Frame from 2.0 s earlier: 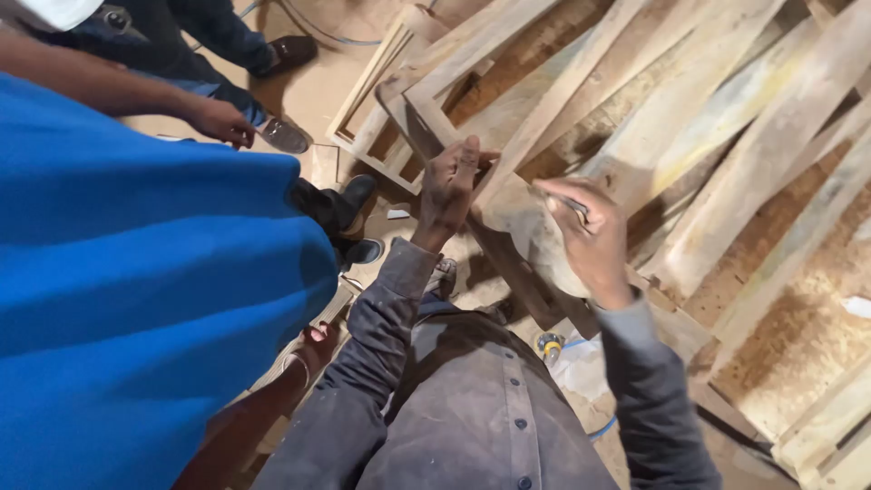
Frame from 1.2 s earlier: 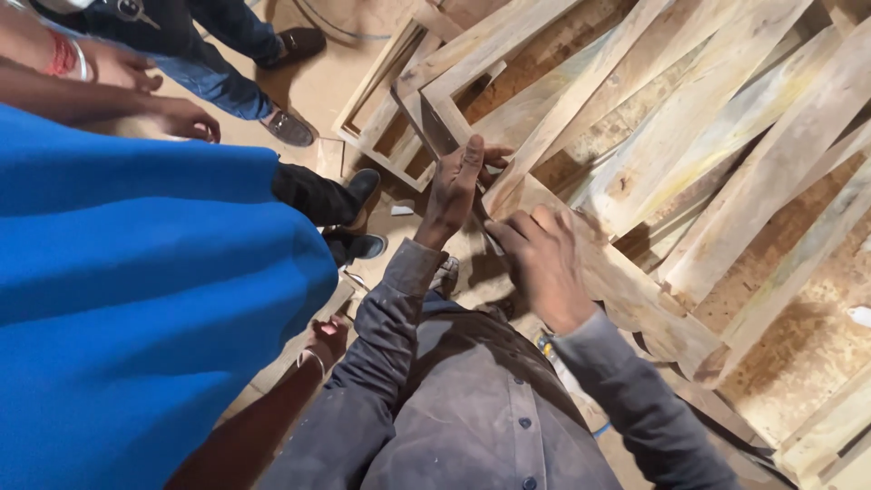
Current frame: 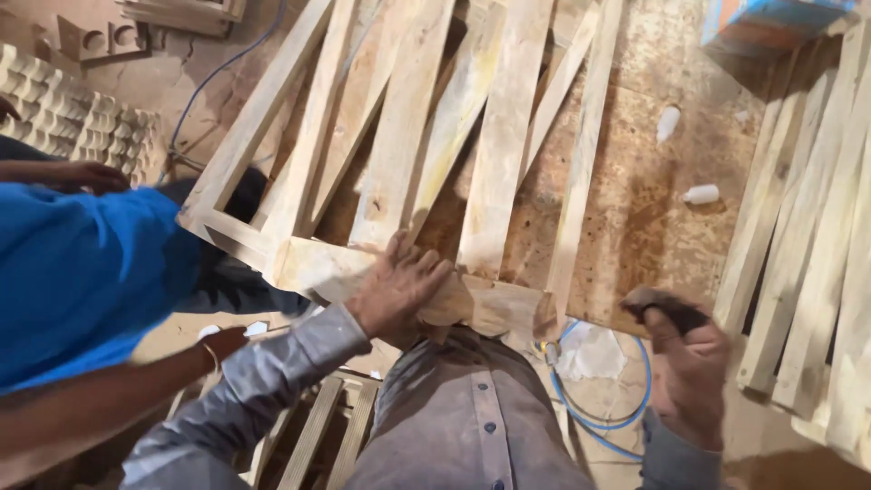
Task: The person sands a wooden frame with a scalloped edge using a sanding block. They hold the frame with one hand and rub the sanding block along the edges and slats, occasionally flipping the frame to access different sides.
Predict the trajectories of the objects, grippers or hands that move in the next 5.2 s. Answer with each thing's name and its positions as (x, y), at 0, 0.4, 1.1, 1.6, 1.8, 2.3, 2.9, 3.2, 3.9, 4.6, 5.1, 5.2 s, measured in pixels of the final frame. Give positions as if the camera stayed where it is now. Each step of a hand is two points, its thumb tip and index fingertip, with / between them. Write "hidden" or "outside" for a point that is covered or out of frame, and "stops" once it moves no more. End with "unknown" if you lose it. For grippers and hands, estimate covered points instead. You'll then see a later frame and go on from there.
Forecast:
wooden slatted frame with scalloped edge: (438, 116) (458, 82) (427, 85) (353, 99) (373, 93) (458, 52) (463, 65) (464, 80) (484, 87) (419, 102) (414, 107) (399, 136)
small flat dark sanding block: (664, 310) (690, 348) (677, 282) (679, 277) (595, 231) (292, 68) (278, 29) outside outside (738, 219) (694, 224) (686, 226)
left hand: (428, 316)/(450, 256) (422, 230)/(478, 169) (415, 192)/(454, 131) (370, 215)/(377, 151) (413, 145)/(421, 118) (685, 132)/(712, 88) (691, 127)/(730, 86) (674, 146)/(721, 105) (647, 158)/(701, 121) (420, 201)/(407, 158) (472, 161)/(444, 102) (436, 215)/(417, 146)
right hand: (653, 313)/(656, 295) (700, 384)/(683, 360) (692, 337)/(659, 309) (675, 334)/(649, 301) (642, 307)/(614, 276) (370, 116)/(313, 88) (367, 140)/(311, 94) (330, 47)/(307, 37) (412, 3)/(389, 12) (727, 229)/(730, 212) (685, 230)/(690, 210) (676, 231)/(677, 215)

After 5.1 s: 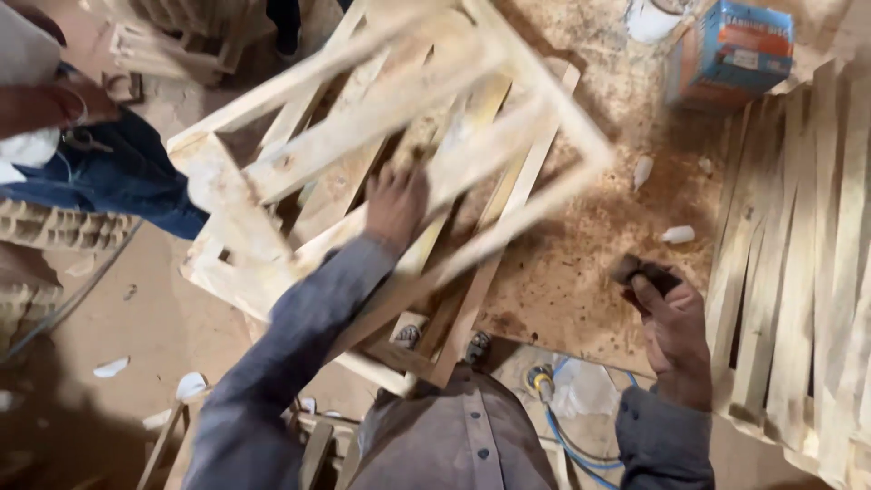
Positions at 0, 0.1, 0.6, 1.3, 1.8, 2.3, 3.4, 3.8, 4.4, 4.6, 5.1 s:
wooden slatted frame with scalloped edge: (395, 163) (379, 188) (354, 220) (356, 221) (358, 239) stops
small flat dark sanding block: (645, 274) (638, 275) (561, 328) (547, 337) (549, 285) (521, 297) (532, 217) (544, 212) (550, 162) (559, 158) (599, 219)
left hand: (446, 213)/(421, 160) (412, 260)/(396, 197) (368, 296)/(350, 242) (367, 285)/(346, 245) (344, 259)/(322, 252) (343, 256)/(321, 249) (335, 256)/(318, 254) (336, 259)/(322, 257) (333, 255)/(317, 253) (333, 253)/(318, 253) (348, 260)/(329, 258)
right hand: (637, 279)/(641, 261) (629, 280)/(630, 265) (570, 341)/(554, 316) (567, 353)/(542, 328) (545, 292)/(535, 278) (537, 290)/(515, 284) (547, 220)/(523, 214) (554, 213)/(530, 207) (572, 171)/(550, 161) (581, 163)/(559, 153) (586, 226)/(585, 217)

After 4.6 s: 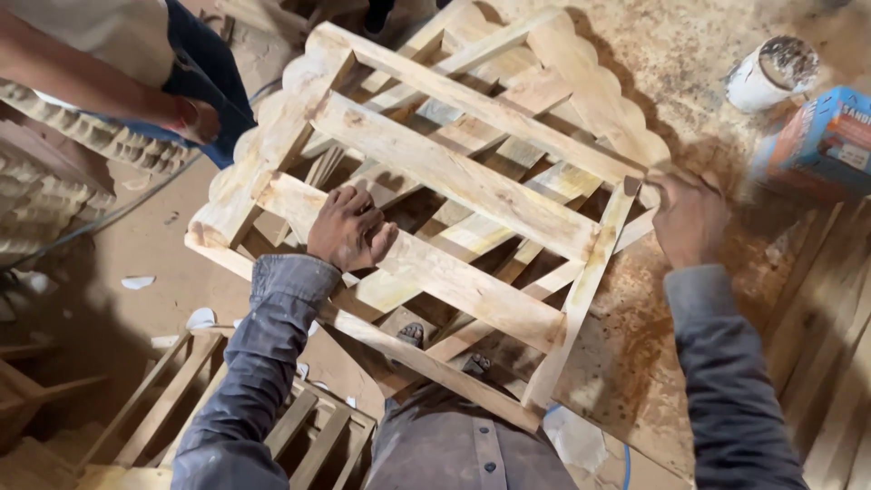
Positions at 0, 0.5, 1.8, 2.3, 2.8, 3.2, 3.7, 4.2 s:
wooden slatted frame with scalloped edge: (415, 222) (416, 224) (464, 226) (454, 230) (456, 230) (442, 229) (454, 186) (456, 190)
small flat dark sanding block: (640, 188) (664, 261) (865, 74) (837, 70) (833, 94) (833, 100) outside (625, 467)
left hand: (391, 231)/(375, 227) (404, 240)/(385, 234) (503, 386)/(511, 281) (497, 380)/(522, 281) (509, 382)/(520, 282) (510, 373)/(516, 272) (534, 309)/(537, 195) (535, 307)/(543, 205)
right hand: (662, 198)/(642, 183) (648, 264)/(649, 255) (828, 67)/(844, 61) (813, 65)/(816, 59) (807, 99)/(809, 82) (802, 101)/(801, 84) outside/(670, 483) (660, 487)/(655, 476)

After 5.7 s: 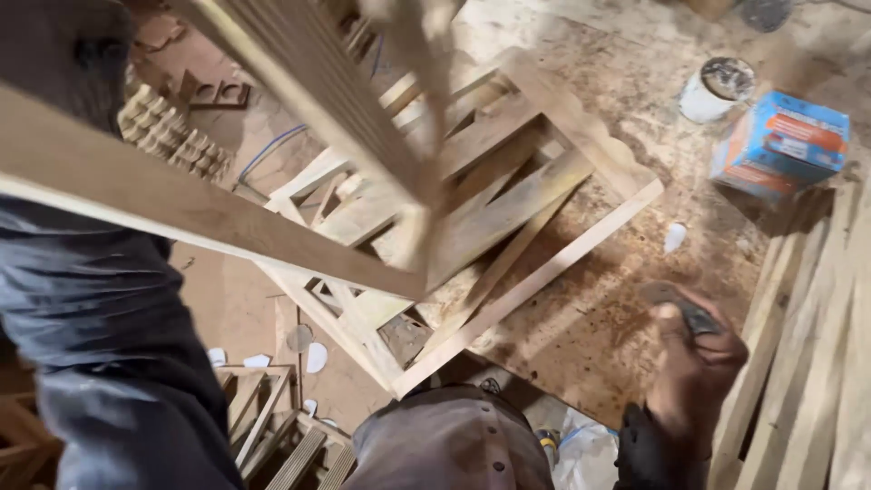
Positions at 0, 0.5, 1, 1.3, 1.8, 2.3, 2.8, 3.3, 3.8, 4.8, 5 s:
wooden slatted frame with scalloped edge: hidden (376, 155) (415, 189) (425, 227) (432, 200) (425, 196) (428, 197) (431, 194) (412, 197) (441, 189) (434, 184)
small flat dark sanding block: (683, 308) (676, 316) (608, 309) (612, 324) (565, 401) (528, 348) (534, 361) (568, 327) (532, 266) (507, 279) (501, 301)
right hand: (664, 309)/(674, 292) (666, 312)/(662, 304) (598, 311)/(596, 299) (603, 322)/(605, 310) (561, 397)/(572, 393) (539, 365)/(538, 346) (551, 366)/(543, 351) (561, 325)/(559, 308) (549, 273)/(532, 260) (523, 279)/(495, 268) (515, 295)/(487, 279)

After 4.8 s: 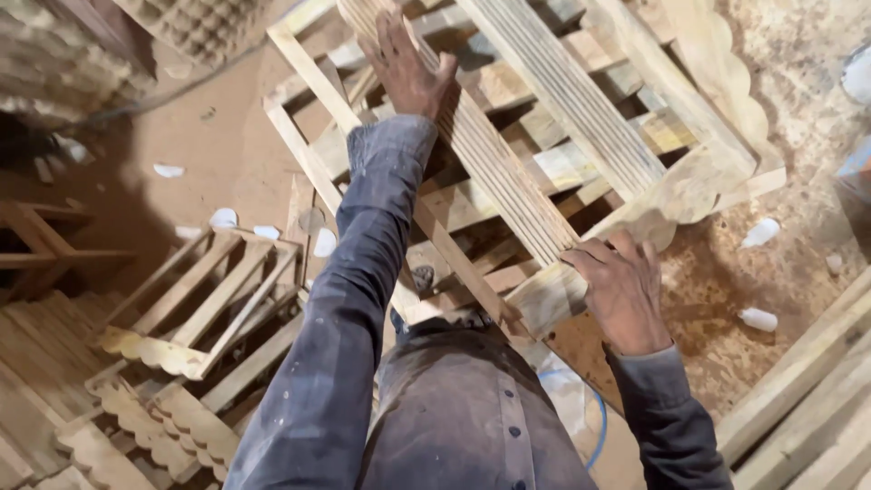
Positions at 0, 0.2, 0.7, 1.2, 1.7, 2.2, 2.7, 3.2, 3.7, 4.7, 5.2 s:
wooden slatted frame with scalloped edge: (517, 129) (510, 121) (521, 133) (516, 117) (516, 118) (514, 116) (513, 117) (519, 114) (516, 112) (513, 116) (523, 106)
small flat dark sanding block: (574, 269) (561, 293) (578, 300) (665, 203) (658, 210) (656, 226) (728, 153) (737, 149) (730, 152) (743, 204) (723, 289)
left hand: (455, 56)/(394, 7) (454, 61)/(398, 15) (455, 57)/(399, 14) (460, 68)/(417, 30) (458, 72)/(415, 33) (454, 69)/(411, 29) (455, 69)/(416, 31) (457, 65)/(417, 26) (457, 64)/(412, 24) (455, 65)/(414, 30) (546, 239)/(564, 183)
right hand: (594, 275)/(564, 253) (579, 290)/(552, 265) (611, 294)/(574, 276) (683, 222)/(666, 202) (671, 228)/(657, 206) (681, 227)/(655, 205) (746, 163)/(727, 152) (751, 154)/(736, 133) (748, 169)/(727, 146) (761, 223)/(738, 195) (706, 282)/(714, 272)

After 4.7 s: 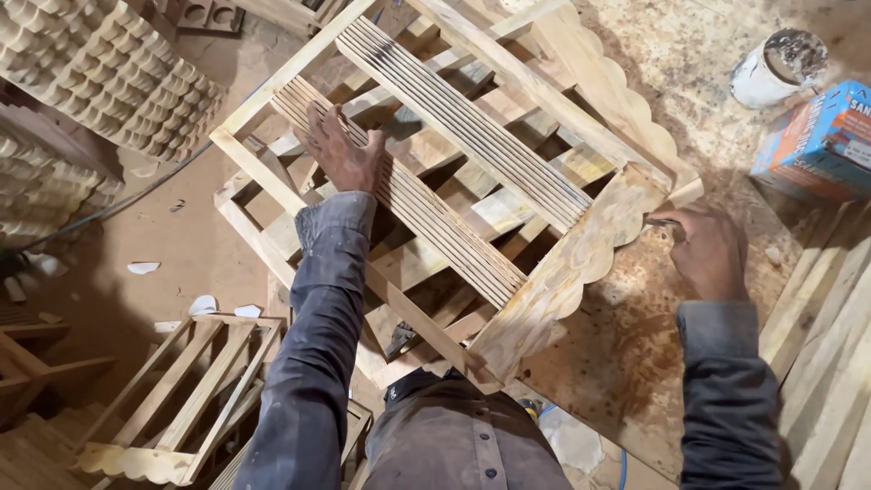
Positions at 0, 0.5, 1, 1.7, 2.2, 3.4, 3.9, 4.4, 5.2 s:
wooden slatted frame with scalloped edge: (442, 170) (439, 166) (481, 151) (503, 131) (496, 170) (327, 80) (290, 93) (251, 106) (506, 169)
small flat dark sanding block: (660, 222) (665, 302) (720, 350) (583, 403) (628, 427) (690, 352) (713, 325) (724, 338) (679, 354)
left hand: (380, 134)/(336, 109) (483, 284)/(492, 228) (512, 269)/(509, 191) (526, 237)/(526, 146) (515, 278)/(518, 192) (518, 88)/(490, 14) unknown
right hand: (679, 237)/(653, 214) (648, 298)/(654, 286) (701, 348)/(713, 335) (541, 419)/(588, 384) (606, 418)/(604, 409) (678, 348)/(691, 336) (704, 325)/(711, 317) (718, 338)/(732, 326) (675, 357)/(683, 342)

